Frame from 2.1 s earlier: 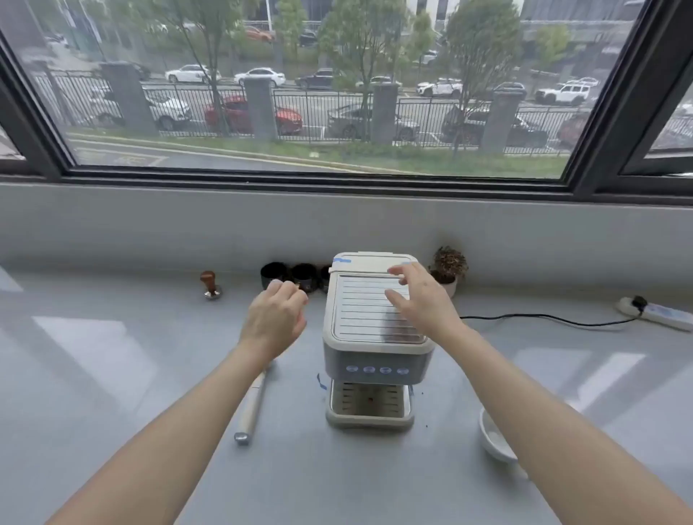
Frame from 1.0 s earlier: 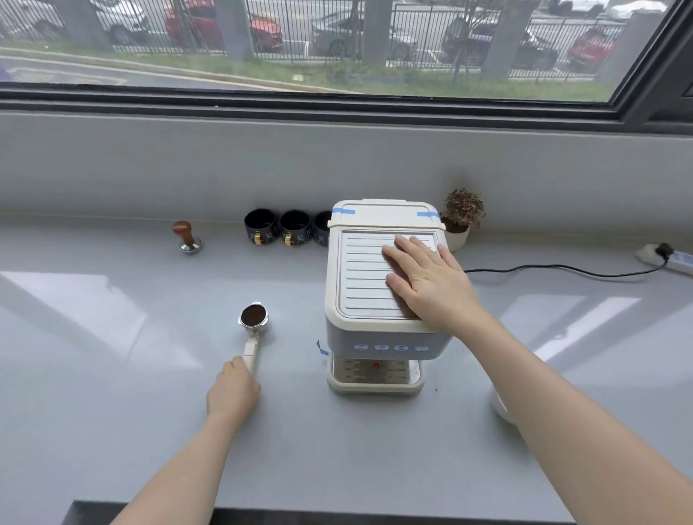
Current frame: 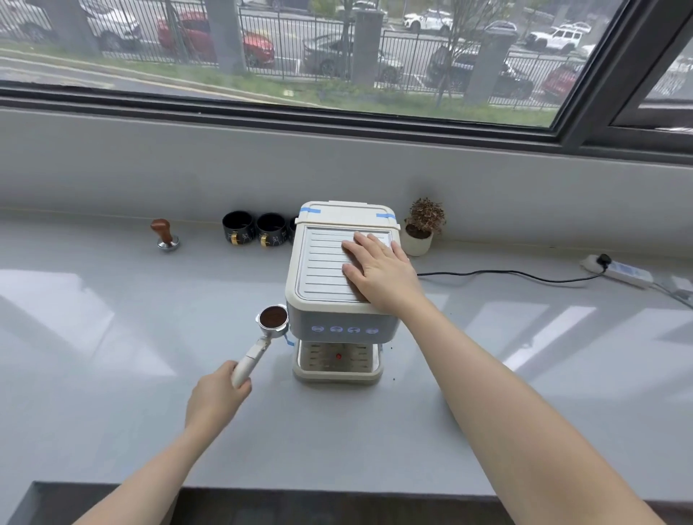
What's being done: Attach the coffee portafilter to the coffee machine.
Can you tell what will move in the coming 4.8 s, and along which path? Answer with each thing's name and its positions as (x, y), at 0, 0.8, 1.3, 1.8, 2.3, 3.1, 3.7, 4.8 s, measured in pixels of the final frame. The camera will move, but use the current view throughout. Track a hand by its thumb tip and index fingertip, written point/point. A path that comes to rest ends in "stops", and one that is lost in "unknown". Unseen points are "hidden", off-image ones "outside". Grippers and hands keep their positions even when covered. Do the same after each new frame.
portafilter with cream handle: (257, 351) (311, 359) (304, 349) (296, 347) (296, 348) (319, 357) (320, 355) (334, 357)
left hand: (242, 380)/(239, 382) (291, 381)/(295, 381) (298, 361)/(302, 363) (289, 359)/(300, 354) (293, 360)/(303, 351) (322, 373)/(320, 380) (327, 364)/(317, 378) (349, 374)/(339, 389)
right hand: (348, 262)/(345, 241) (348, 263)/(345, 242) (347, 262)/(344, 241) (347, 261)/(345, 241) (348, 261)/(345, 241) (347, 260)/(345, 241) (377, 259)/(368, 248) (387, 273)/(372, 264)

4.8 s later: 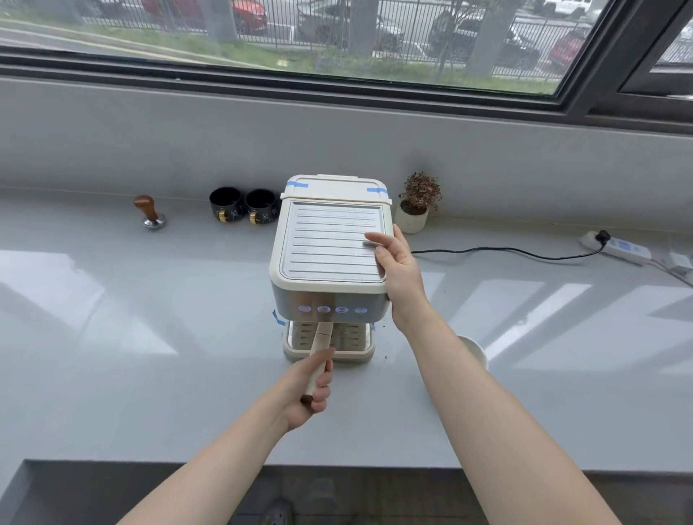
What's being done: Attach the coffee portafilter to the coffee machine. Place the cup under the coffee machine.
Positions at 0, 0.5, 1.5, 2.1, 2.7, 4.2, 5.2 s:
white cup: (471, 354) (471, 354) (471, 354) (462, 363) (466, 365) (353, 334) (325, 331)
left hand: (338, 354)/(328, 368) (344, 356)/(340, 368) (336, 354)/(337, 366) (331, 371)/(333, 367) (337, 366)/(336, 366) (338, 358)/(334, 370) (335, 365)/(334, 365)
right hand: (377, 250)/(361, 241) (380, 254)/(362, 241) (382, 256)/(364, 243) (476, 375)/(475, 366) (481, 391)/(467, 403) (377, 345)/(372, 358) (355, 328)/(356, 339)

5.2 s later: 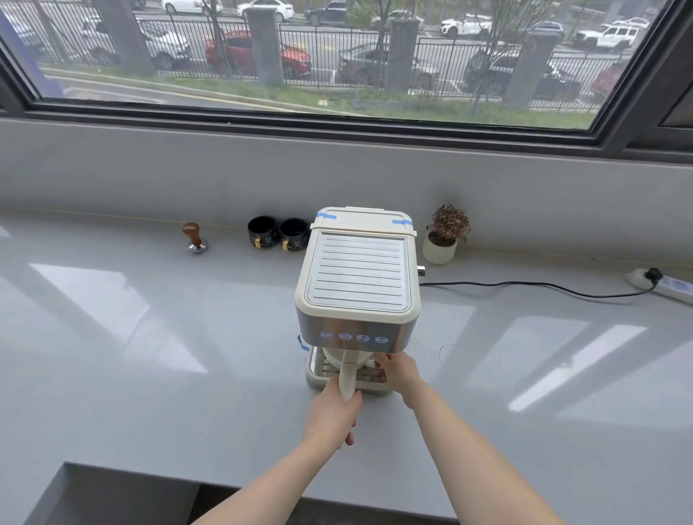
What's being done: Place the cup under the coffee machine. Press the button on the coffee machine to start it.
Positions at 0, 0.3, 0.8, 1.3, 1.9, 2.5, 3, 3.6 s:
left hand: (354, 395)/(354, 394) (357, 399)/(356, 401) (356, 397)/(357, 397) (357, 397)/(357, 397) (335, 351)/(305, 287) (327, 359)/(313, 301) (329, 354)/(312, 299) (327, 347)/(311, 297)
right hand: (378, 358)/(378, 369) (381, 358)/(379, 369) (381, 359)/(379, 370) (400, 365)/(405, 352) (363, 344)/(406, 292) (362, 337)/(397, 298) (361, 337)/(398, 301) (364, 344)/(397, 302)

